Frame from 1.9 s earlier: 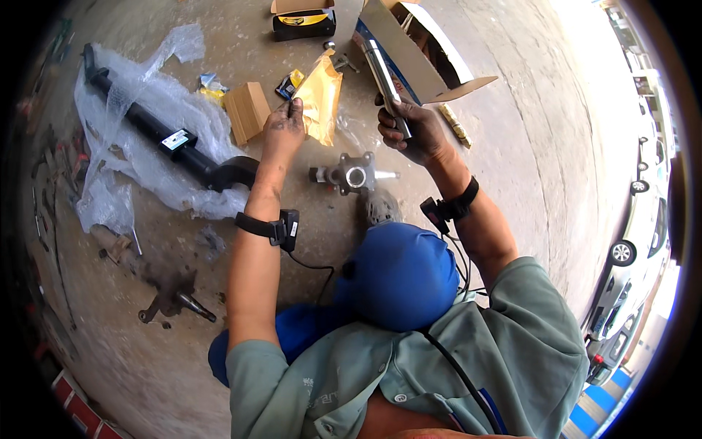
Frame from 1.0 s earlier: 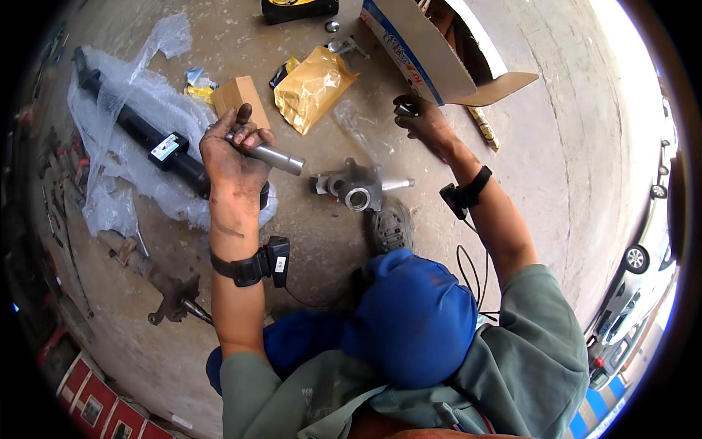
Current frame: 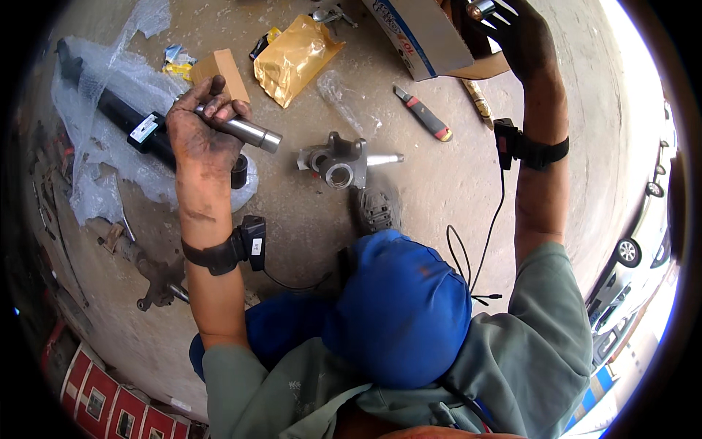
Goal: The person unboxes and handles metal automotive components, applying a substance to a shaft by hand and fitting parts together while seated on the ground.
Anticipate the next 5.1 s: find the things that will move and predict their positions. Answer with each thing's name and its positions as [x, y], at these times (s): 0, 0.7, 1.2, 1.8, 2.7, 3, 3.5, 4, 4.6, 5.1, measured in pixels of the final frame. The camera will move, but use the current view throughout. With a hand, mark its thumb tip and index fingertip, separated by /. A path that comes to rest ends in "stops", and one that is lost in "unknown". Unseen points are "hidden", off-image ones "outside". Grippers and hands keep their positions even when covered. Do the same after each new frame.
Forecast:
steel kingpin: [241, 130] [346, 159] [385, 135] [368, 188] [366, 172] [370, 168] [369, 164] [375, 164] [386, 169] [374, 174]
left hand: [207, 81]/[219, 79] [378, 147]/[369, 141] [469, 201]/[465, 162] [139, 170]/[140, 150] [122, 192]/[122, 182] [115, 211]/[111, 204] [119, 198]/[117, 192] [118, 200]/[116, 194] [120, 195]/[119, 189] [175, 159]/[177, 142]
right hand: outside [390, 171]/[387, 163] [431, 187]/[415, 158] [376, 205]/[377, 181] [373, 183]/[387, 173] [366, 176]/[395, 181] [366, 170]/[395, 175] [368, 174]/[398, 176] [386, 181]/[423, 186] [392, 192]/[393, 207]

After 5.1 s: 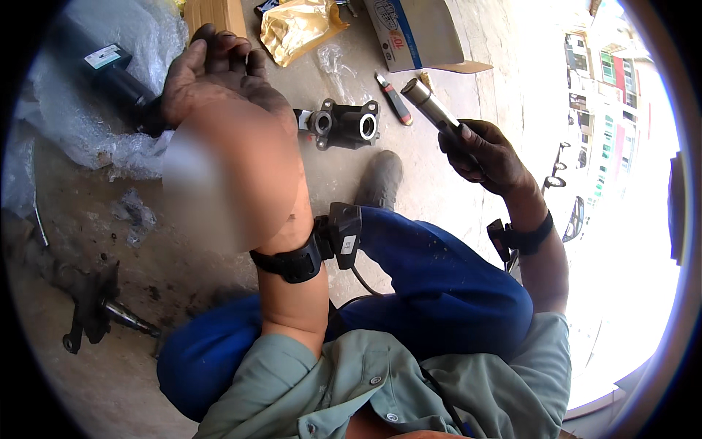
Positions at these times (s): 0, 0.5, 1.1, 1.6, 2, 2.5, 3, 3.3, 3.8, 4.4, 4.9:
steel kingpin: [439, 114] [385, 96] [274, 111] [277, 111] [313, 90] [342, 12] [414, 71] [414, 22] outside outside outside
left hand: [199, 55]/[214, 34] [349, 59]/[383, 57] [233, 85]/[256, 69] [274, 79]/[277, 75] [331, 59]/[335, 60] [375, 32]/[360, 19] [64, 373]/[53, 321] [141, 373]/[141, 346] [138, 342]/[140, 308] [136, 355]/[131, 335] [143, 352]/[134, 331]
right hand: [467, 123]/[445, 145] [460, 121]/[424, 109] [362, 140]/[355, 116] [373, 134]/[362, 113] [402, 67]/[394, 47] [371, 64]/[343, 54] [382, 88]/[394, 103] [386, 43]/[397, 55] [304, 69]/[310, 53] [268, 95]/[293, 85] [258, 88]/[282, 80]

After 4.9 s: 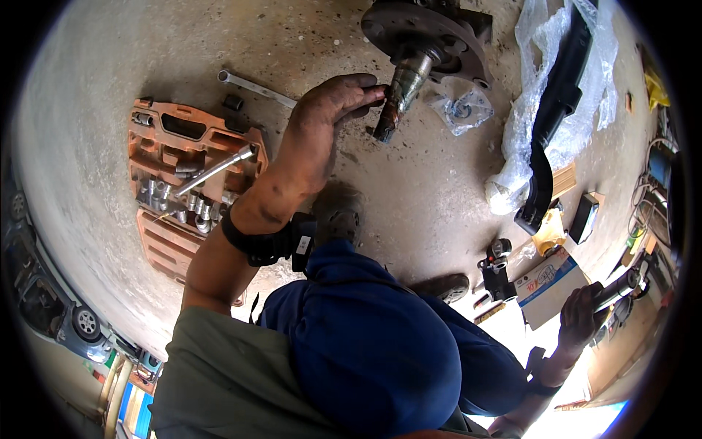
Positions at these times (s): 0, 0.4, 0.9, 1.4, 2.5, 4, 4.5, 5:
steel kingpin: [611, 294] [611, 287] [576, 322] [505, 318] [495, 270] stops
left hand: [346, 92]/[372, 83] [380, 122]/[405, 107] [546, 301]/[561, 216] [499, 307]/[524, 305] [489, 300]/[492, 295] [494, 323]/[502, 295] [501, 302]/[501, 298] [500, 297]/[501, 287]
right hand: [587, 288]/[585, 293] [586, 287]/[583, 291] [563, 319]/[556, 323] [501, 314]/[492, 314] [495, 271]/[487, 268] stops

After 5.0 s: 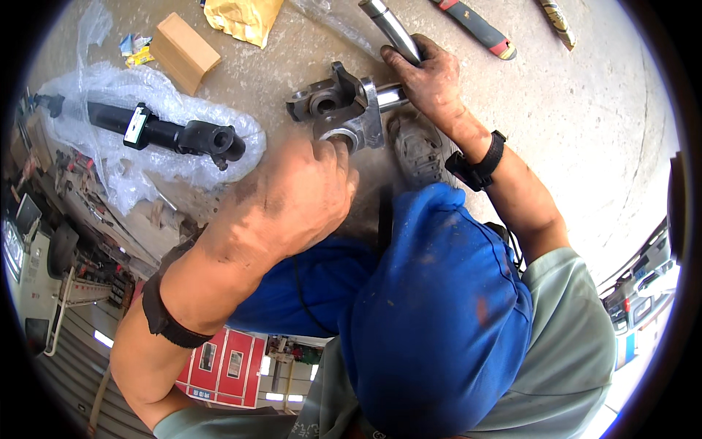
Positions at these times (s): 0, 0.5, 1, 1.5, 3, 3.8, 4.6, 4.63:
steel kingpin: [394, 34] [405, 34] [466, 46] [366, 95] [329, 116] [339, 114] [247, 167] [244, 164]
left hand: [324, 189]/[317, 174] [283, 193]/[291, 149] [281, 165]/[281, 140] [250, 215]/[239, 149] [308, 163]/[291, 144] [281, 154]/[268, 120] [174, 172]/[235, 119] [166, 166]/[225, 117]
right hand: [386, 53]/[400, 47] [395, 54]/[411, 56] [442, 70]/[453, 68] [369, 140]/[389, 118] [371, 183]/[355, 154] [361, 168]/[363, 138] [379, 119]/[369, 96] [390, 105]/[382, 75]

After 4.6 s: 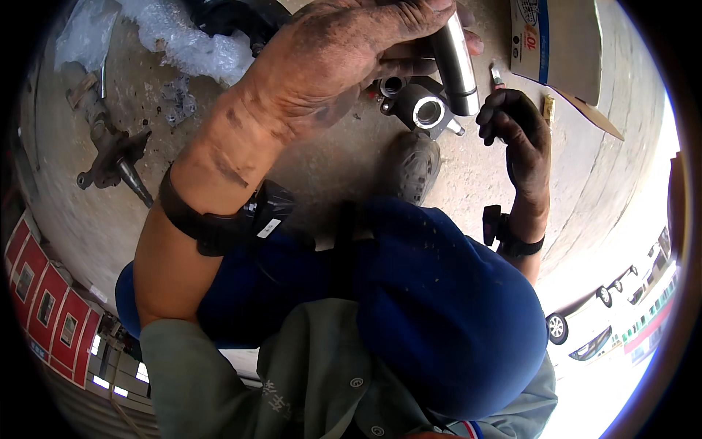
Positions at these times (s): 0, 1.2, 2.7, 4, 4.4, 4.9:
steel kingpin: [453, 57] [430, 43] [445, 104] [431, 113] [428, 108] [425, 108]
new steering knuckle: [420, 105] [578, 111] [487, 136] [484, 138] [478, 135] [470, 129]
left hand: outside/[454, 21] [429, 59]/[424, 41] [420, 99]/[438, 83] [395, 109]/[409, 97] [389, 103]/[400, 95] [392, 105]/[397, 96]
right hand: [495, 115]/[483, 96] [529, 137]/[542, 112] [465, 175]/[482, 139] [457, 167]/[467, 140] [452, 165]/[460, 138] [446, 160]/[455, 132]

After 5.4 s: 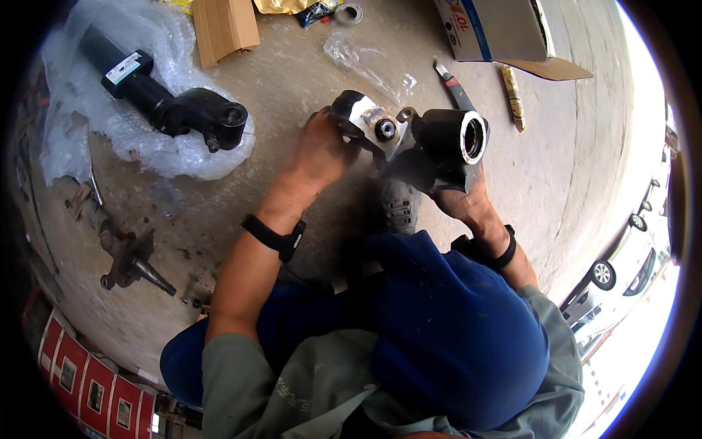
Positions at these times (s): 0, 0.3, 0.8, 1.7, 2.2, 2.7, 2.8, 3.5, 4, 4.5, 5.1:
steel kingpin: [385, 130] [396, 123] [406, 123] [400, 121] [398, 121] [397, 122] [397, 121] [399, 120] [397, 120] [406, 117] hidden
new steering knuckle: [419, 143] [426, 133] [438, 137] [432, 133] [444, 132] [441, 136] [442, 134] [440, 133] [439, 131] [438, 128] [407, 139]
round metal bearing: [349, 14] [349, 14] [351, 15] [361, 22] [398, 103] [399, 121] [399, 121] [402, 120] [398, 120] [409, 116] [372, 134]
left hand: [359, 135]/[366, 116] [349, 111]/[344, 72] [351, 26]/outside [358, 39]/[356, 7] [388, 121]/[410, 80] [392, 134]/[412, 95] [395, 133]/[407, 98] [402, 141]/[419, 99] [395, 140]/[414, 95] [398, 162]/[375, 91] [372, 139]/[360, 120]
right hand: [414, 172]/[420, 144] [419, 166]/[419, 140] [434, 168]/[437, 142] [430, 166]/[434, 136] [427, 159]/[430, 133] [422, 161]/[428, 135] [420, 162]/[427, 136] [424, 165]/[428, 137] [423, 169]/[427, 137] [432, 170]/[435, 139] [406, 183]/[401, 153]

